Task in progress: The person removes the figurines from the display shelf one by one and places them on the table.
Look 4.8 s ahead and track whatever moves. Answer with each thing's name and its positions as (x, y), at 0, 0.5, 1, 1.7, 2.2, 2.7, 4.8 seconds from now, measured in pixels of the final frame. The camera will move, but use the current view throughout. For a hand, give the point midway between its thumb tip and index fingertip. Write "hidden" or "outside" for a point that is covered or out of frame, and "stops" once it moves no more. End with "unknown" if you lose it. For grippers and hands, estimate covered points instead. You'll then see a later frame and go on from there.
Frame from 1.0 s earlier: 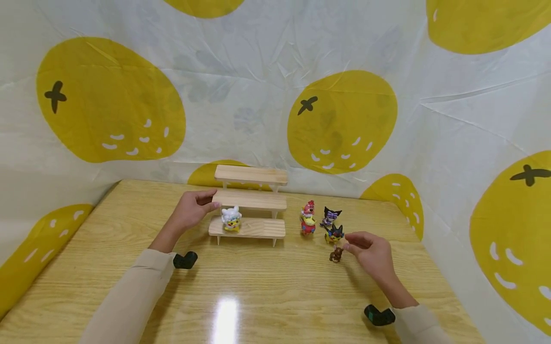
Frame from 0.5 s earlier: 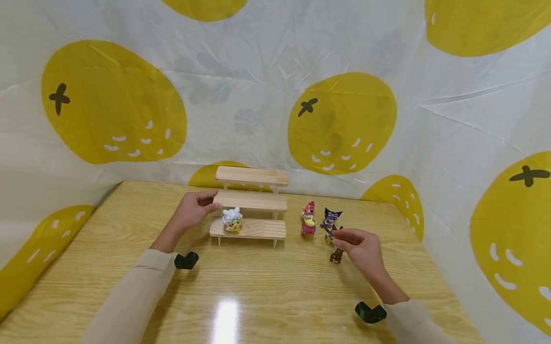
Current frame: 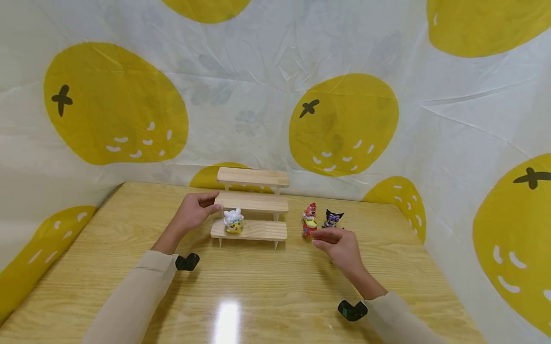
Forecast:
white and yellow figurine: (233, 221) (233, 221) (233, 221) (233, 221) (233, 221) (231, 221) (269, 224)
right hand: (318, 239) (294, 234) (269, 228) (242, 220) (236, 219) (236, 220) (276, 227)

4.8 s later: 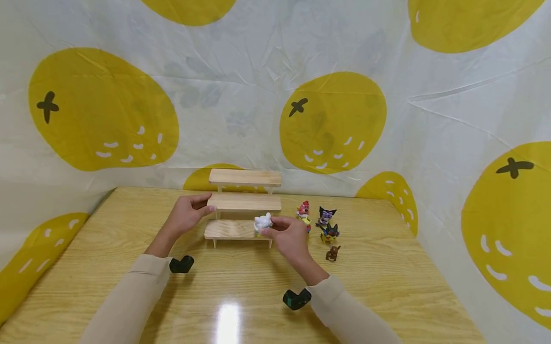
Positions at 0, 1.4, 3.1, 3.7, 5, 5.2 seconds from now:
white and yellow figurine: (263, 224) (286, 227) (300, 234) (302, 236) stops
right hand: (269, 226) (293, 227) (307, 235) (309, 237) (311, 241) (311, 241)

